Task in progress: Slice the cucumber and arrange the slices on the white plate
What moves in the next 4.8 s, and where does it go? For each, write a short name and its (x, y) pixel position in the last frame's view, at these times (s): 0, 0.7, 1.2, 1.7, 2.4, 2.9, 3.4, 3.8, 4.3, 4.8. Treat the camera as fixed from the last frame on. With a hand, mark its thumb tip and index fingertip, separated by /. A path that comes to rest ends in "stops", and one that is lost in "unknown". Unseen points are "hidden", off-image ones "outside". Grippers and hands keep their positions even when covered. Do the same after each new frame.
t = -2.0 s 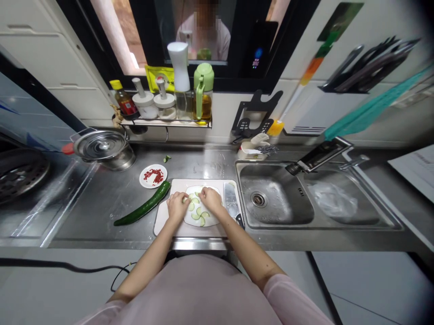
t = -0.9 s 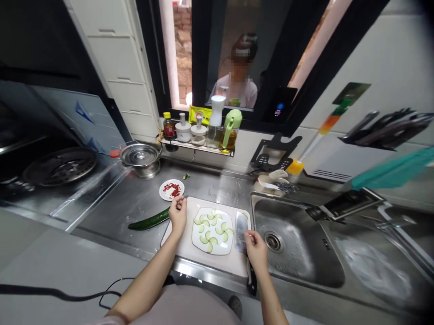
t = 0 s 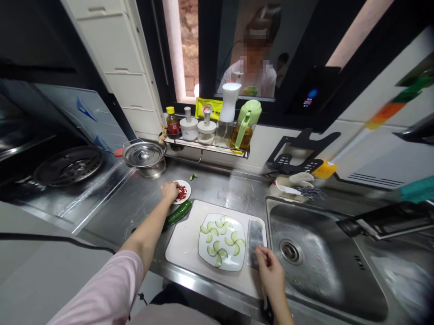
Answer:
small red chili piece: hidden (180, 186) (219, 199) (228, 206) hidden hidden (223, 223) stops
left hand: (177, 188)/(179, 187) (181, 181)/(180, 184) (219, 199)/(215, 198) (228, 205)/(223, 204) (217, 219)/(218, 217) (220, 222)/(221, 222) (220, 223)/(221, 222) (220, 223)/(221, 223) (217, 218)/(217, 216) (203, 210)/(202, 208)
right hand: (257, 249)/(256, 250) (255, 246)/(254, 246) (233, 212)/(231, 212) (230, 209)/(229, 210) (227, 224)/(227, 225) (225, 224)/(225, 227) (225, 225)/(225, 225) (225, 224)/(225, 225) (234, 220)/(232, 220) (257, 236)/(254, 235)

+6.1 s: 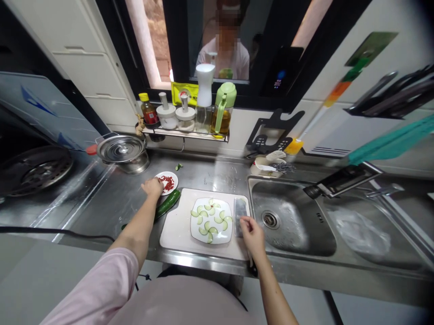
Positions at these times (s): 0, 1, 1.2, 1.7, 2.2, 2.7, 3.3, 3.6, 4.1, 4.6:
small red chili piece: hidden hidden (162, 182) (213, 203) (220, 212) (222, 219) stops
left hand: (160, 181)/(158, 182) (157, 179)/(158, 181) (168, 179)/(169, 180) (211, 205)/(211, 207) (217, 212)/(217, 212) (218, 218)/(219, 218) (220, 219)/(220, 218) (220, 219)/(220, 218) (216, 215)/(216, 214) (191, 208)/(190, 207)
right hand: (241, 220)/(240, 220) (238, 222)/(236, 221) (233, 217)/(232, 217) (218, 205)/(216, 204) (223, 215)/(223, 216) (224, 220)/(224, 222) (224, 220)/(224, 221) (225, 219)/(225, 220) (236, 214)/(233, 216) (249, 215)/(247, 214)

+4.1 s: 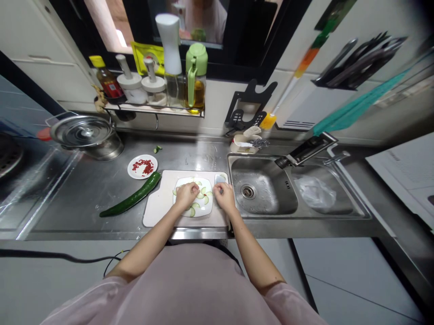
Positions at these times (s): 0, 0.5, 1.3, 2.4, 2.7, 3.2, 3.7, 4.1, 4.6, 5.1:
small red chili piece: hidden hidden hidden hidden hidden hidden hidden (146, 162) (187, 184) (188, 191)
left hand: (198, 190)/(198, 190) (173, 186)/(171, 185) (132, 167)/(132, 167) (139, 168)/(140, 166) (141, 168)/(143, 166) (140, 164)/(140, 164) (141, 160)/(139, 164) (148, 158)/(148, 161) (188, 184)/(189, 185) (187, 190)/(188, 194)
right hand: (216, 188)/(214, 189) (227, 186)/(226, 186) (224, 189)/(225, 189) (221, 191)/(222, 191) (219, 191)/(220, 191) (220, 192)/(220, 192) (219, 193)/(219, 192) (211, 191)/(210, 191) (190, 183)/(188, 185) (192, 191)/(189, 193)

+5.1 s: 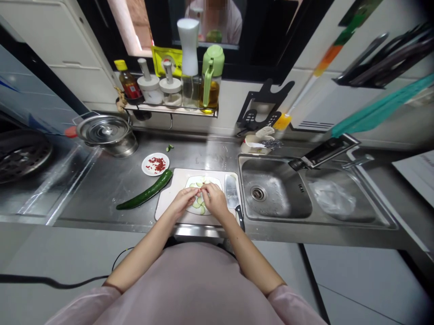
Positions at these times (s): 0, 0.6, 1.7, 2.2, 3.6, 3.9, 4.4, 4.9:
small red chili piece: (200, 190) (200, 203) stops
small red chili piece: hidden hidden hidden hidden hidden hidden (155, 164) (188, 183)
left hand: (200, 189)/(200, 193) (197, 204)/(198, 204) (199, 204)/(199, 205) (199, 204)/(199, 205) (152, 167)/(152, 167) (153, 164)/(153, 165) (159, 161)/(159, 160) (189, 182)/(191, 177)
right hand: (203, 190)/(200, 191) (203, 204)/(203, 206) (202, 203)/(203, 205) (203, 202)/(203, 205) (214, 199)/(212, 200) (214, 200)/(212, 201) (212, 199)/(210, 200) (199, 185)/(196, 183)

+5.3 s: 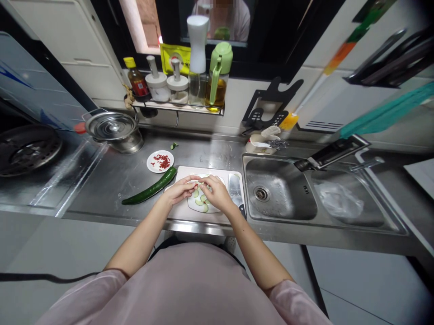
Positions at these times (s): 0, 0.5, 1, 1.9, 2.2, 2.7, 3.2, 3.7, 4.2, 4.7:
left hand: (197, 185)/(200, 179) (197, 186)/(201, 180) (192, 182)/(191, 180) (194, 186)/(194, 185) (194, 186)/(195, 185) (193, 187)/(196, 185) (191, 180)/(191, 178) unknown
right hand: (201, 184)/(197, 183) (200, 186)/(198, 188) (202, 185)/(201, 188) (199, 185)/(198, 188) (198, 185)/(198, 187) (200, 185)/(200, 186) (211, 181)/(210, 183) (231, 208)/(231, 203) (221, 209)/(224, 203) (225, 210)/(229, 203)

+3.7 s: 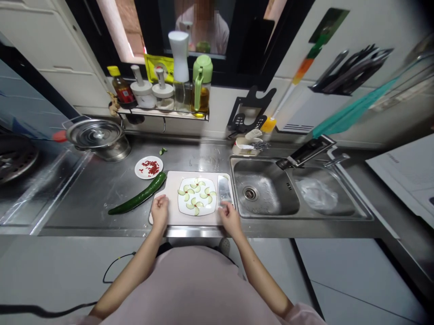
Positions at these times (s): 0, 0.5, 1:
right hand: (221, 208)/(220, 203) (212, 210)/(215, 204) (215, 210)/(218, 204)

